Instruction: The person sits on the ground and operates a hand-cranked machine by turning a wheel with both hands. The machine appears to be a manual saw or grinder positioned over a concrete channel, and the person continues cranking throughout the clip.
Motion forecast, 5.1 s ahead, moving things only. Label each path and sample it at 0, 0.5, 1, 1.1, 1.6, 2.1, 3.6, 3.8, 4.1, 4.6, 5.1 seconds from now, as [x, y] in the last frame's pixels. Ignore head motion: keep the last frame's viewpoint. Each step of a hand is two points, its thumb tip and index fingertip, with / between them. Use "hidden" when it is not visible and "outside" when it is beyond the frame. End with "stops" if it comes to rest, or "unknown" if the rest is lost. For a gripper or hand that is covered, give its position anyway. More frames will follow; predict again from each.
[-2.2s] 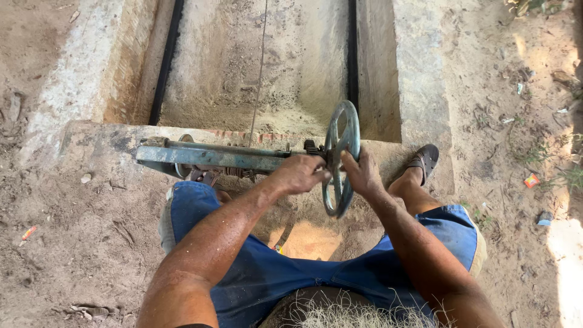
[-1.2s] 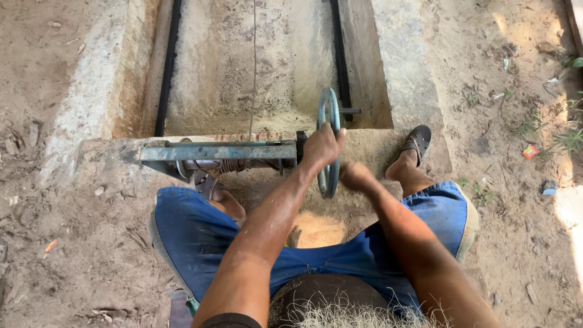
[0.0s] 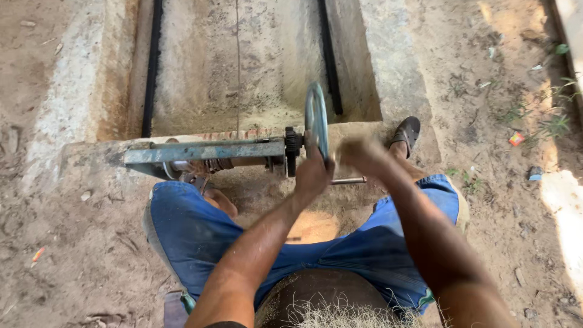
left hand: [332, 152]/[315, 144] [313, 122]/[308, 125] [332, 180]/[326, 179] [326, 194]/[320, 191] [329, 115]/[317, 121] [331, 187]/[325, 182] [335, 153]/[321, 140] [333, 168]/[324, 158] [333, 178]/[325, 172] [304, 116]/[307, 121] [335, 125]/[320, 125]
right hand: [339, 152]/[341, 159] [310, 183]/[311, 180] [327, 104]/[326, 108] [316, 110]/[318, 114] [314, 194]/[315, 184] [319, 114]/[322, 120] [335, 122]/[337, 118] [314, 102]/[326, 97] [315, 111]/[322, 112] [316, 143]/[319, 139] [334, 173]/[329, 153]

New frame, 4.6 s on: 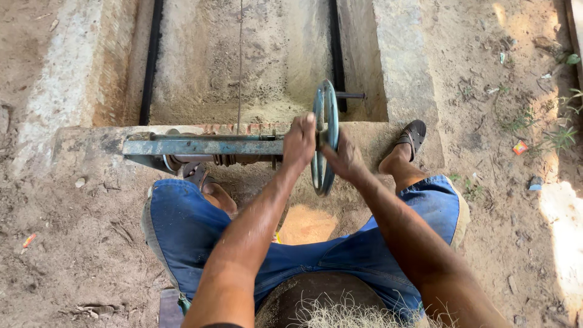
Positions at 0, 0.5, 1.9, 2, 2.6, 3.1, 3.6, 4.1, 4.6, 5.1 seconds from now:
left hand: [313, 115]/[314, 119] [343, 125]/[327, 124] [336, 109]/[328, 123] [338, 132]/[329, 140] [327, 208]/[327, 192] [331, 205]/[319, 187] [325, 155]/[308, 140] [333, 140]/[327, 137] [320, 211]/[317, 196] [311, 167]/[309, 161]
right hand: [322, 143]/[325, 138] [339, 174]/[335, 154] [315, 164]/[315, 151] [317, 158]/[318, 142] [328, 104]/[331, 108] [338, 119]/[346, 117] [335, 188]/[336, 188] [319, 151]/[319, 142] [327, 99]/[334, 97] [347, 136]/[357, 137]

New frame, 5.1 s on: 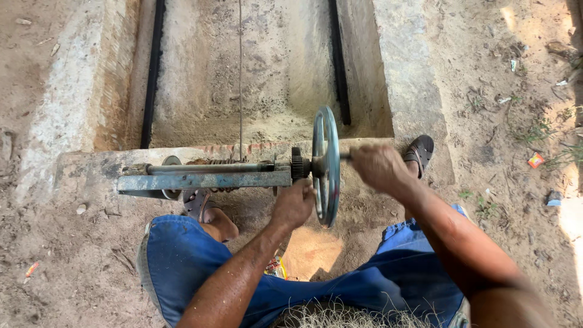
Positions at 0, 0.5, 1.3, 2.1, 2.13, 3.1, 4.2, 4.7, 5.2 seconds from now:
left hand: [313, 192]/[311, 185] [326, 176]/[323, 163] [317, 172]/[314, 160] [321, 171]/[319, 161] [321, 170]/[319, 161] [320, 169]/[318, 158] [320, 165]/[317, 154] [325, 169]/[323, 157] [324, 168]/[322, 159]
right hand: [351, 159]/[361, 160] [325, 213]/[320, 208] [329, 110]/[337, 113] [326, 211]/[319, 209] [321, 204]/[315, 202] [361, 190]/[359, 192] [341, 124]/[346, 122] [340, 219]/[336, 219] [309, 143]/[309, 139]

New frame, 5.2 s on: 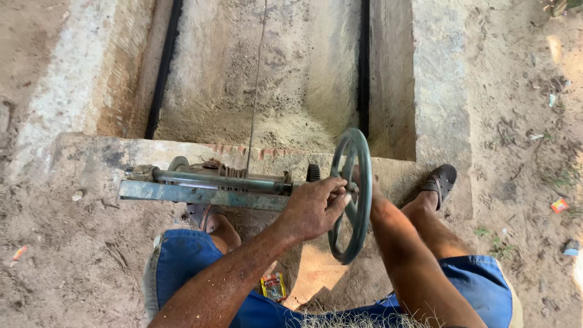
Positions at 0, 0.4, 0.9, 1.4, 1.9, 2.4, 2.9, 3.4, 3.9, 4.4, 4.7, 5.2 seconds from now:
left hand: [347, 200]/[344, 187] [345, 203]/[342, 188] [348, 205]/[346, 189] [349, 203]/[345, 188] [350, 207]/[347, 190] [353, 206]/[351, 187] [356, 207]/[353, 191] [356, 208]/[354, 191] [360, 209]/[357, 194] [356, 207]/[352, 189] [356, 209]/[353, 196] [353, 206]/[352, 187]
right hand: [328, 161]/[329, 157] [354, 140]/[358, 134] [372, 223]/[365, 222] [325, 188]/[326, 186] [363, 146]/[367, 141] [361, 244]/[359, 243] [325, 191]/[325, 185] [366, 149]/[374, 147] [360, 244]/[355, 245] [326, 182]/[324, 177] [343, 149]/[343, 141] [379, 185]/[384, 188]

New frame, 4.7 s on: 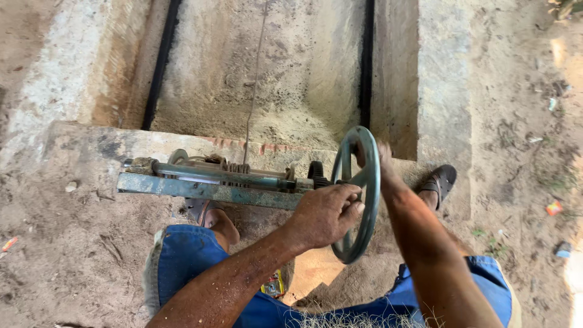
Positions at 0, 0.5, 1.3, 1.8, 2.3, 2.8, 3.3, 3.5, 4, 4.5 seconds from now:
left hand: [360, 208]/[357, 195] [359, 205]/[357, 186] [363, 203]/[359, 187] [363, 203]/[358, 191] [364, 205]/[360, 190] [364, 205]/[358, 190] [359, 203]/[356, 185] stops
right hand: [346, 146]/[347, 138] [382, 185]/[387, 187] [330, 181]/[332, 178] [379, 154]/[382, 152] [348, 247]/[347, 243] [333, 160]/[336, 153] [384, 160]/[388, 160] [388, 200]/[386, 200] [375, 233]/[375, 232] [351, 248]/[350, 245]

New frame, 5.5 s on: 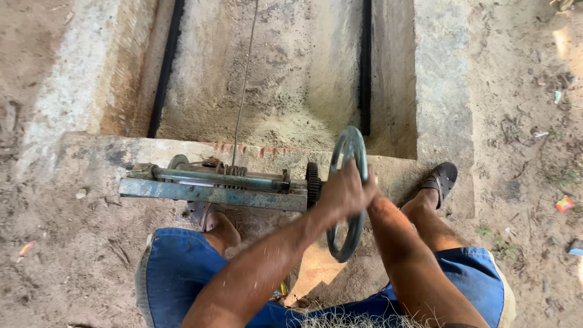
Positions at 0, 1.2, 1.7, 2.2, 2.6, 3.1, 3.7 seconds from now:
left hand: [374, 173]/[353, 164] [339, 204]/[335, 194] [362, 150]/[344, 146] [361, 226]/[342, 199] [324, 255]/[325, 235] [329, 230]/[326, 223] [363, 161]/[346, 153]
right hand: [333, 156]/[331, 157] [361, 230]/[365, 226] [331, 233]/[333, 230] [325, 158]/[326, 156] [350, 138]/[355, 134] [367, 207]/[369, 205] [312, 187]/[311, 184]

